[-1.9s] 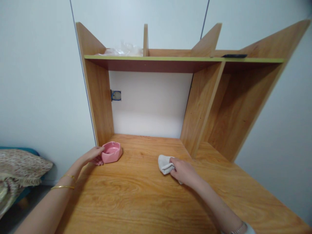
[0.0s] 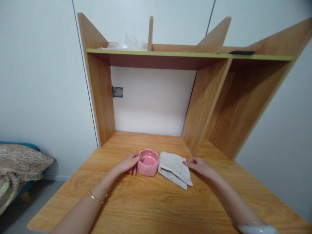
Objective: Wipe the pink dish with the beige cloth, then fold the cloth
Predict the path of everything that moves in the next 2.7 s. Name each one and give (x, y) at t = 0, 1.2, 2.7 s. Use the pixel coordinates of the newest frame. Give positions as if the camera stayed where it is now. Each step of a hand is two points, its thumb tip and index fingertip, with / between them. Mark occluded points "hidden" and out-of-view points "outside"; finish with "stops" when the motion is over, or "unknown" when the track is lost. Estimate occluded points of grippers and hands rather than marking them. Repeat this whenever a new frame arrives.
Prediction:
beige cloth: (175, 169) (199, 147) (168, 180)
right hand: (183, 162)/(191, 167) (210, 120)/(210, 122) (152, 154)/(163, 163)

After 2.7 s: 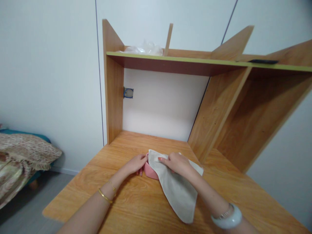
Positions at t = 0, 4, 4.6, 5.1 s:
pink faceted dish: (151, 170) (171, 163) (169, 161) (172, 166)
beige cloth: (175, 185) (176, 193) (174, 192) (173, 192)
left hand: (151, 155)/(150, 164) (175, 177)/(164, 146) (173, 174)/(161, 144) (174, 172)/(168, 151)
right hand: (160, 158)/(170, 167) (169, 159)/(166, 159) (164, 162)/(162, 163) (174, 158)/(173, 162)

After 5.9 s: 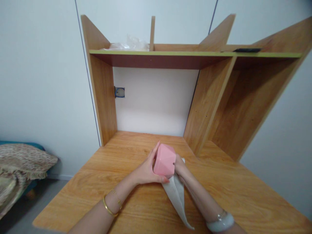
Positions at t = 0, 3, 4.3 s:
left hand: (169, 183)/(157, 142) (169, 175)/(160, 144) (170, 184)/(158, 144)

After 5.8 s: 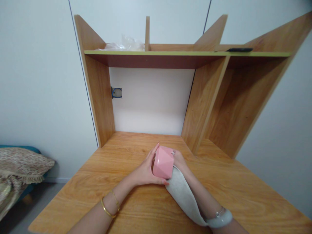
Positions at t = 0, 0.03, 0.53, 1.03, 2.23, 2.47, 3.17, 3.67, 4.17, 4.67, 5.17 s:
beige cloth: (182, 192) (182, 192) (179, 191) hidden (176, 190) (177, 191) (181, 195) (185, 198) (181, 195) (179, 195) (181, 199)
left hand: (167, 187)/(156, 145) (167, 186)/(157, 145) (167, 178)/(153, 142) (168, 178)/(154, 142) (167, 174)/(157, 146) (166, 173)/(157, 146) (168, 190)/(157, 145) (170, 188)/(156, 144) (166, 178)/(153, 144) (166, 178)/(152, 143) (171, 191)/(158, 145)

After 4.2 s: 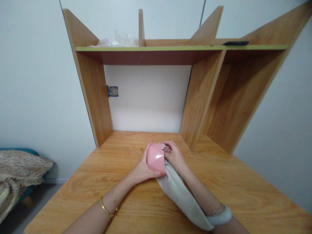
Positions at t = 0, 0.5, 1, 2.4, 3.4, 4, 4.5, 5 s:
pink faceted dish: (156, 159) (156, 159) (162, 163) (163, 164) (160, 166) (162, 165) (161, 161) (156, 163)
beige cloth: (178, 192) (177, 192) (179, 196) (180, 199) (178, 195) (179, 194) (178, 196) (176, 192)
left hand: (163, 175)/(150, 143) (163, 176)/(149, 141) (168, 188)/(155, 144) (165, 191)/(156, 145) (164, 174)/(159, 147) (164, 194)/(158, 147) (164, 183)/(154, 143) (154, 166)/(161, 154)
right hand: (161, 151)/(161, 146) (160, 156)/(161, 161) (164, 157)/(164, 160) (164, 155)/(163, 159) (171, 156)/(166, 158) (167, 153)/(167, 157) (163, 155)/(161, 159) (165, 154)/(163, 155)

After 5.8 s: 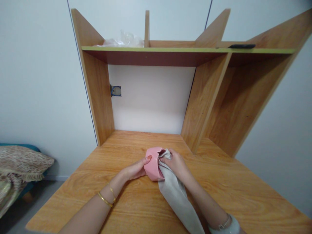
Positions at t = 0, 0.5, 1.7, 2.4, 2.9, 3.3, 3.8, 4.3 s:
pink faceted dish: (155, 164) (155, 166) (154, 156) (151, 158) (151, 158) (151, 155) (154, 159) hidden
beige cloth: (175, 192) (178, 195) (177, 192) (171, 188) (172, 189) (172, 188) (171, 189) (170, 187)
left hand: (150, 158)/(161, 159) (151, 159)/(163, 163) (154, 164)/(159, 147) (146, 150)/(157, 152) (146, 149)/(156, 152) (150, 151)/(157, 150) (151, 153)/(157, 148) unknown
right hand: (161, 158)/(163, 157) (165, 156)/(164, 158) (161, 156)/(165, 162) (163, 149)/(166, 147) (159, 156)/(158, 161) (158, 154)/(163, 160) (161, 155)/(161, 157) (160, 154)/(160, 159)

